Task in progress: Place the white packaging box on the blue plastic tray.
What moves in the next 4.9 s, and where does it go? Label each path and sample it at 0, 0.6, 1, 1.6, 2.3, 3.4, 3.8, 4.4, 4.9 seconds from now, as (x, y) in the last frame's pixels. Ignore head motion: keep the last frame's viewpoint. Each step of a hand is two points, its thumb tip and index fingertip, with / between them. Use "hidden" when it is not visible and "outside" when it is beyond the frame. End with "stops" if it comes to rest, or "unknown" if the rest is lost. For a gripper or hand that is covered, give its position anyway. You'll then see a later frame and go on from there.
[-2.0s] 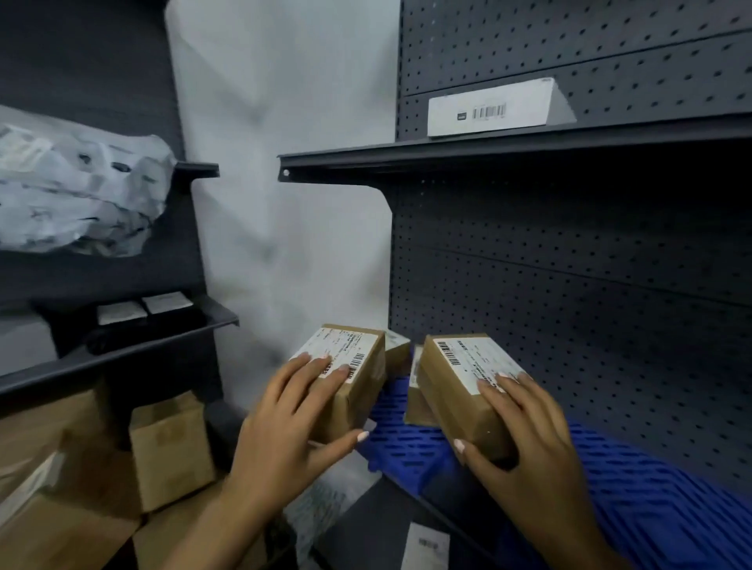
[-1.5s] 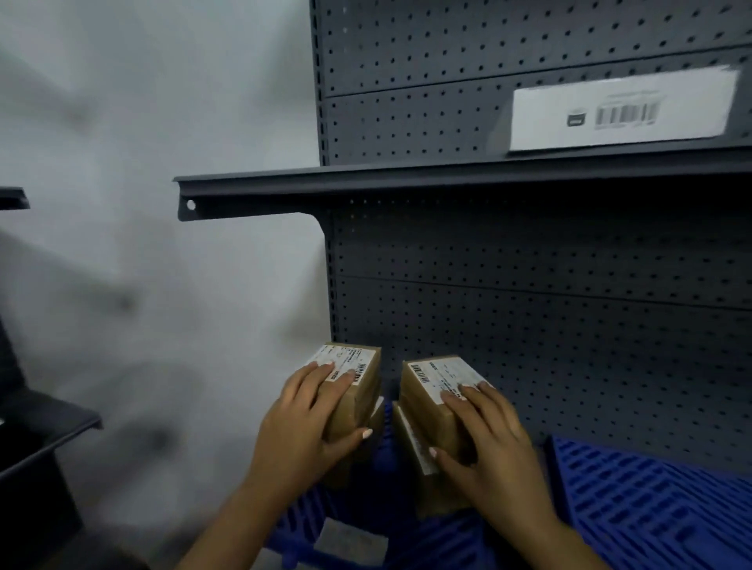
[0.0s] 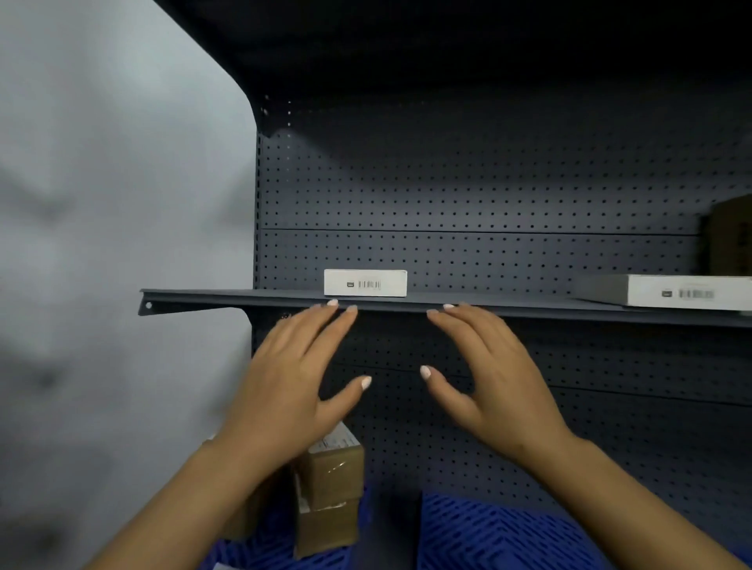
flat white packaging box: (365, 282) (388, 285) (398, 280) (508, 278) (501, 288) outside (451, 558) (470, 537) (471, 538)
flat white packaging box: (670, 290) (670, 290) (670, 290) (642, 286) (670, 295) outside outside (560, 555) (557, 553)
left hand: (368, 377)/(353, 308) (408, 297)/(390, 254) (431, 303)/(409, 276) (569, 314)/(530, 281) (565, 341)/(525, 298) outside outside outside/(482, 545) outside/(481, 543)
right hand: (425, 364)/(431, 312) (386, 316)/(398, 259) (407, 324)/(412, 256) (618, 302)/(630, 240) (654, 350)/(658, 291) outside outside outside/(560, 564) outside/(556, 558)

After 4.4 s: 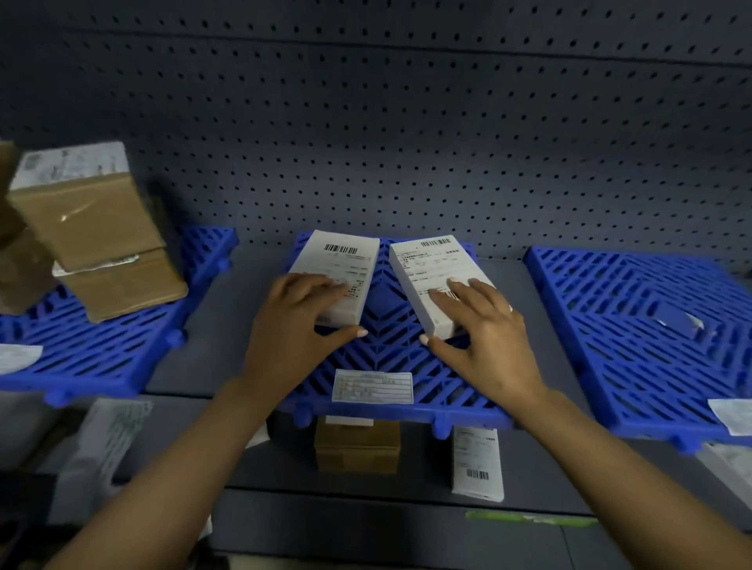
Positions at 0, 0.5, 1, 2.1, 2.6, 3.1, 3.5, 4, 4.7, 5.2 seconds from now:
flat white packaging box: (333, 276) (333, 277) (324, 290) stops
flat white packaging box: (477, 462) (477, 462) (477, 462) (477, 462) (476, 453) (419, 446) (350, 442) (350, 435) (348, 438) (287, 500)
flat white packaging box: (259, 435) (259, 435) (259, 435) (259, 435) (259, 435) (259, 435) (259, 435) (237, 415) (230, 431) (194, 468)
left hand: (366, 330)/(343, 283) (360, 331)/(342, 282) (302, 448)/(300, 371) (408, 541)/(390, 480) (388, 516)/(370, 472) (316, 525)/(304, 473) (233, 499)/(228, 461) (265, 447)/(256, 412) (254, 464)/(254, 446) (212, 530)/(226, 488)
right hand: (425, 338)/(435, 293) (421, 338)/(430, 288) (442, 448)/(456, 371) (474, 525)/(498, 476) (446, 480)/(462, 447) (393, 486)/(408, 446) (325, 483)/(343, 442) (326, 468)/(348, 433) (324, 466)/(342, 430) (258, 561)/(294, 487)

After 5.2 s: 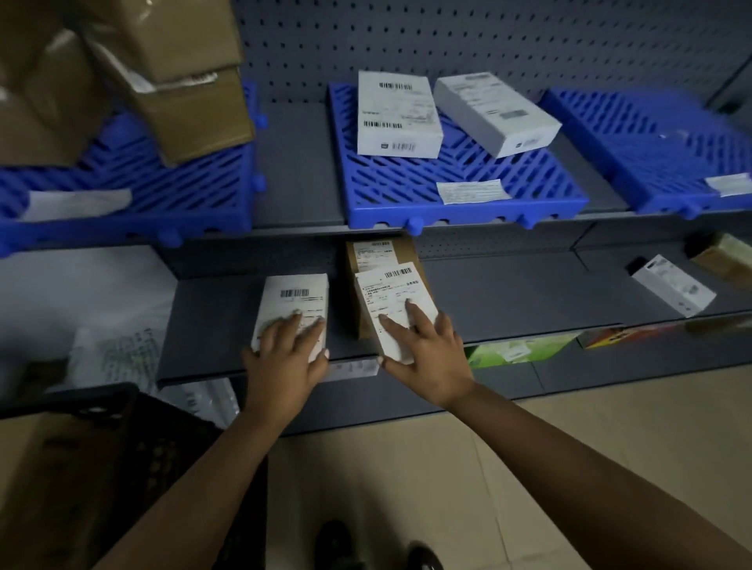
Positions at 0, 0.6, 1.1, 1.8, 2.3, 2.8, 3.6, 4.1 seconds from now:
flat white packaging box: (398, 309) (541, 339) (607, 156) (503, 91) (507, 84) (510, 90) stops
flat white packaging box: (291, 314) (350, 350) (384, 167) (388, 105) (390, 97) (382, 90) stops
left hand: (323, 358)/(316, 333) (422, 447)/(405, 384) (474, 242)/(443, 185) (432, 112)/(416, 104) (469, 84)/(423, 74) outside outside outside
right hand: (383, 358)/(384, 314) (567, 453)/(543, 366) (641, 236)/(624, 152) (499, 98)/(500, 77) (506, 92)/(506, 64) outside outside outside

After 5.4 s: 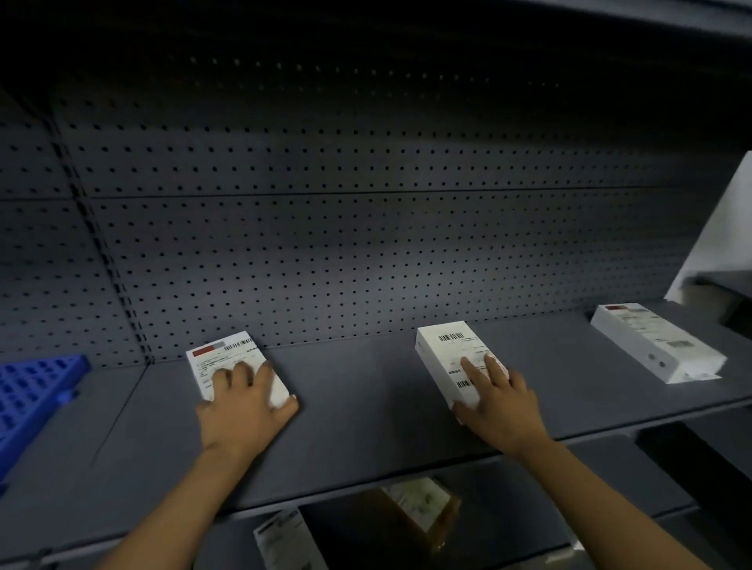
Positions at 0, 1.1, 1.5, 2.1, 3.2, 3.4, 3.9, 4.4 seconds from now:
white box with red mark: (236, 371) outside outside outside hidden hidden hidden hidden
long white packaging box: (459, 363) outside outside outside hidden hidden hidden hidden
left hand: (294, 397)/(264, 371) outside outside outside outside/(487, 474) outside/(607, 464) (711, 422)/(685, 348) (695, 374)/(657, 328)
right hand: (452, 399)/(467, 354) outside/(46, 361) outside outside outside/(626, 550) outside outside (705, 365)/(702, 329)

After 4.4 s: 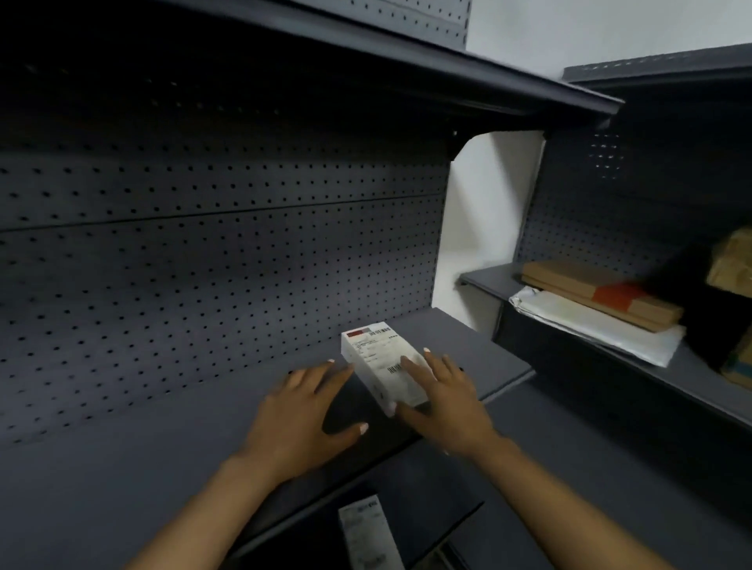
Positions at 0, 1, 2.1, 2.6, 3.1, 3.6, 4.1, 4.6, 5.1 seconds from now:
white box with red mark: (385, 365) (389, 352) outside outside (436, 73) outside hidden hidden hidden
left hand: (365, 426)/(349, 367) (363, 458)/(312, 381) unknown
right hand: (390, 404)/(404, 355) (392, 435)/(385, 345) (423, 19)/outside (405, 66)/outside (451, 277)/(460, 11) outside unknown

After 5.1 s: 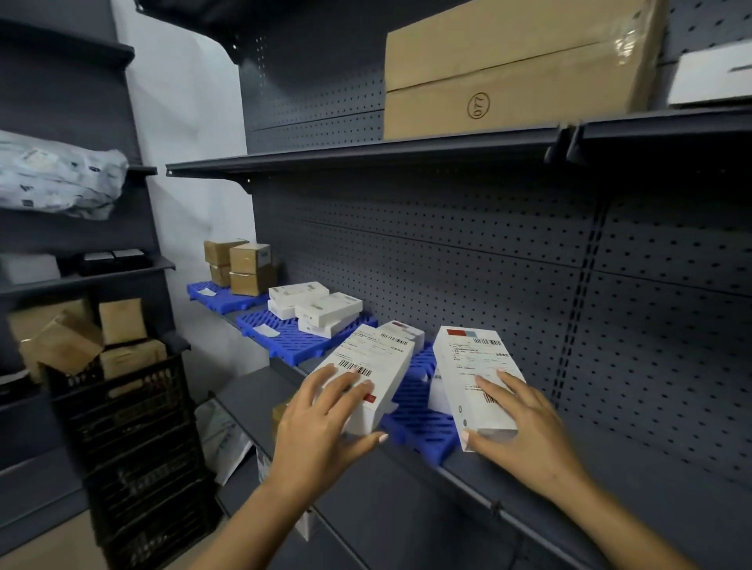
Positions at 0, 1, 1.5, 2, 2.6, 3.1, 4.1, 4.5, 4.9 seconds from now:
white box with red mark: (479, 382) (465, 358) (476, 367) stops
white box with hang tab: (362, 374) (383, 329) stops
flat white box with slot: (713, 74) (713, 74) (713, 74) (713, 74) outside outside (379, 250) (265, 277) (247, 298)
left hand: (386, 434)/(367, 386) (382, 367)/(379, 340) (417, 313)/(431, 278) (591, 263)/(605, 177) (742, 91)/outside outside/(750, 31) (268, 314)/(286, 246) (174, 317)/(177, 268) (177, 317)/(188, 282)
right hand: (465, 434)/(473, 373) (432, 372)/(456, 344) (439, 326)/(462, 287) (703, 282)/outside outside outside (302, 326)/(328, 246) (187, 318)/(209, 271) (194, 326)/(209, 288)

